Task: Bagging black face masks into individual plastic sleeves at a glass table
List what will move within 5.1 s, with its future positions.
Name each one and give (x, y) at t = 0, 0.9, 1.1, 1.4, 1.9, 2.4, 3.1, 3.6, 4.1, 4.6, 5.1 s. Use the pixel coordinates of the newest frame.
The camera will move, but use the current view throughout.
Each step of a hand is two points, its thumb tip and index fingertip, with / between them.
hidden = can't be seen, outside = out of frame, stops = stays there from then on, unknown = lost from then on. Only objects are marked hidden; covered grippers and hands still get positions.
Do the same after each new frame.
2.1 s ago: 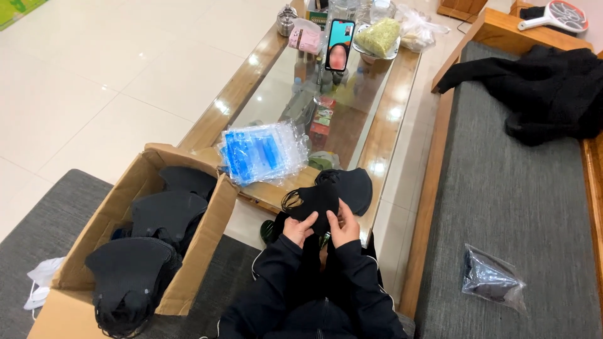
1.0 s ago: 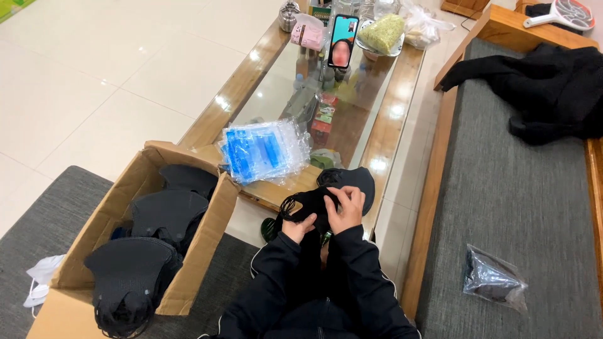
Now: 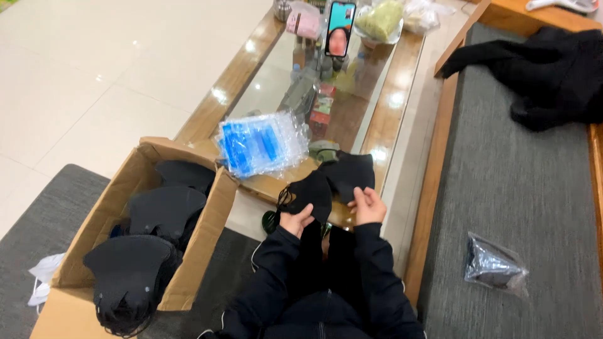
black face mask: hidden hidden hidden hidden hidden hidden (314, 187) (339, 176) (350, 177) stops
left hand: (314, 201)/(299, 194) (314, 206)/(303, 199) (314, 204)/(303, 196) (314, 205)/(303, 198) (314, 203)/(302, 196) (320, 200)/(313, 206) (315, 205)/(303, 212) (318, 203)/(309, 211) (319, 204)/(311, 202) (319, 202)/(308, 210) (320, 202)/(311, 211)
right hand: (356, 189)/(362, 189) (365, 190)/(372, 184) (366, 190)/(374, 184) (364, 191)/(374, 184) (363, 190)/(366, 181) (336, 193)/(336, 185) (322, 208)/(323, 202) (346, 190)/(348, 189) (359, 189)/(372, 183) (359, 192)/(369, 179) (357, 191)/(367, 178)

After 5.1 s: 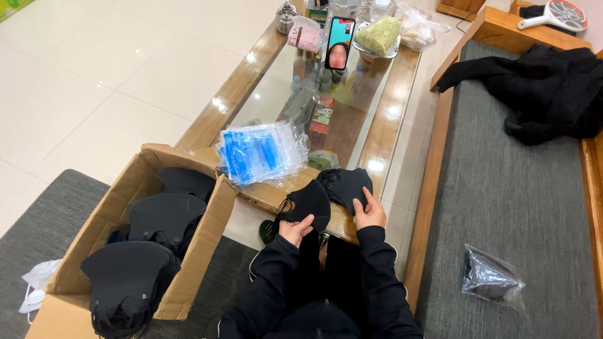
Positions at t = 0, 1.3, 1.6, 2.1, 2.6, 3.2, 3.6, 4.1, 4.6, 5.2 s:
black face mask: hidden hidden hidden (315, 196) (347, 180) (352, 186) stops
right hand: (355, 200)/(365, 188) (332, 200)/(333, 188) (330, 202)/(331, 188) (322, 214)/(324, 210) (351, 197)/(353, 195) (362, 201)/(375, 190) (362, 203)/(377, 188) (363, 203)/(372, 189) (334, 210)/(334, 201) (325, 215)/(323, 210)

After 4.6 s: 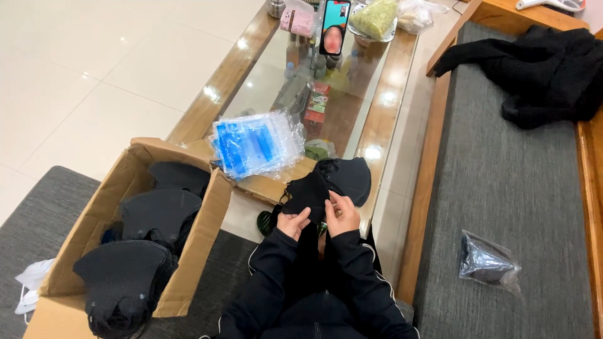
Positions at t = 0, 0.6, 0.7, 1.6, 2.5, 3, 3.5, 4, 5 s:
stack of black face masks: (348, 177) (348, 177) (348, 177) (348, 177) (348, 177) (348, 177) (348, 177) (347, 176) (340, 200)
small bunch of black face masks: (306, 195) (301, 197) (301, 199) (303, 197) (303, 196) (301, 198) (349, 170) hidden hidden
black face mask: hidden (308, 188) (307, 188) (345, 176) (346, 175) (346, 175) hidden hidden hidden
left hand: (314, 205)/(303, 208) (312, 204)/(303, 212) (313, 204)/(303, 212) (310, 202)/(294, 211) (313, 200)/(301, 209) (311, 206)/(303, 212) (314, 211)/(310, 203) (312, 212)/(308, 203) (334, 206)/(339, 179)
right hand: (329, 200)/(329, 191) (320, 206)/(318, 201) (323, 203)/(319, 198) (357, 190)/(368, 181) (341, 194)/(344, 188) (318, 203)/(318, 201) (358, 183)/(362, 180) (351, 184)/(378, 175) (338, 206)/(348, 193)

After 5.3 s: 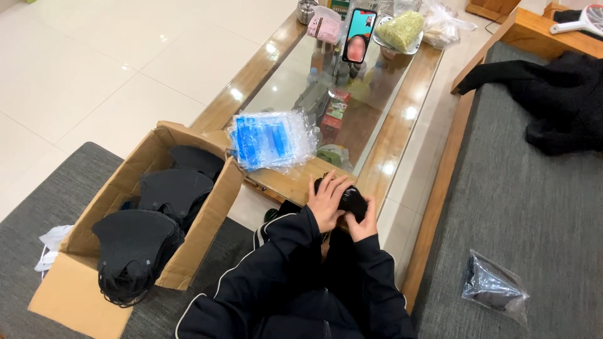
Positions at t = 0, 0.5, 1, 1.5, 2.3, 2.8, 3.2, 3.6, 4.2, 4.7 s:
left hand: (344, 211)/(354, 183) (344, 214)/(351, 195) (348, 206)/(354, 188) (346, 207)/(357, 186) (346, 211)/(355, 186) (347, 209)/(360, 186) (353, 206)/(327, 167) (341, 203)/(333, 185) (336, 187)/(325, 168) (283, 167)/(284, 159)
right hand: (348, 213)/(359, 198) (349, 218)/(359, 183) (354, 210)/(365, 190) (355, 211)/(364, 194) (354, 212)/(360, 199) (358, 214)/(367, 193) (360, 211)/(366, 205) (348, 212)/(354, 202) (348, 205)/(358, 202) (356, 204)/(365, 200)

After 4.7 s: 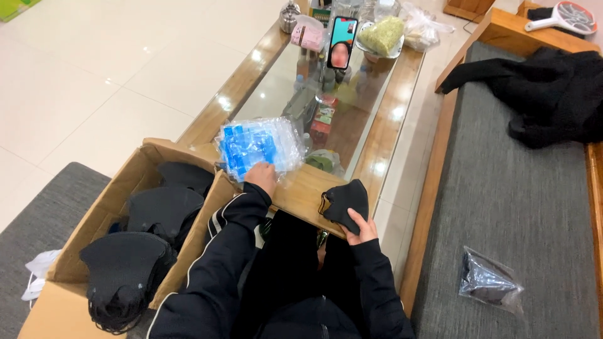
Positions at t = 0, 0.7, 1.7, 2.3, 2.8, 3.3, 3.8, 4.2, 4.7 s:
stack of black face masks: (346, 204) (381, 208) (349, 218) (354, 210) (350, 211) (353, 217) (340, 210) (344, 209) (313, 211)
clear plastic sleeve with blue print: (256, 151) (314, 195) (313, 193) (335, 174) (326, 183) (342, 194) (334, 202) (341, 207) (316, 212)
left hand: (273, 176)/(273, 167) (325, 229)/(317, 214) (327, 208)/(329, 207) (344, 224)/(343, 222) (344, 219)/(346, 199) (331, 209)/(295, 189) (336, 217)/(330, 210) (312, 212)/(309, 193) (312, 207)/(313, 197)
right hand: (347, 209)/(356, 204) (381, 211)/(389, 208) (343, 222)/(354, 216) (344, 216)/(355, 211) (343, 219)/(352, 209) (362, 211)/(368, 207) (354, 223)/(359, 203) (361, 220)/(366, 204) (361, 216)/(388, 197)

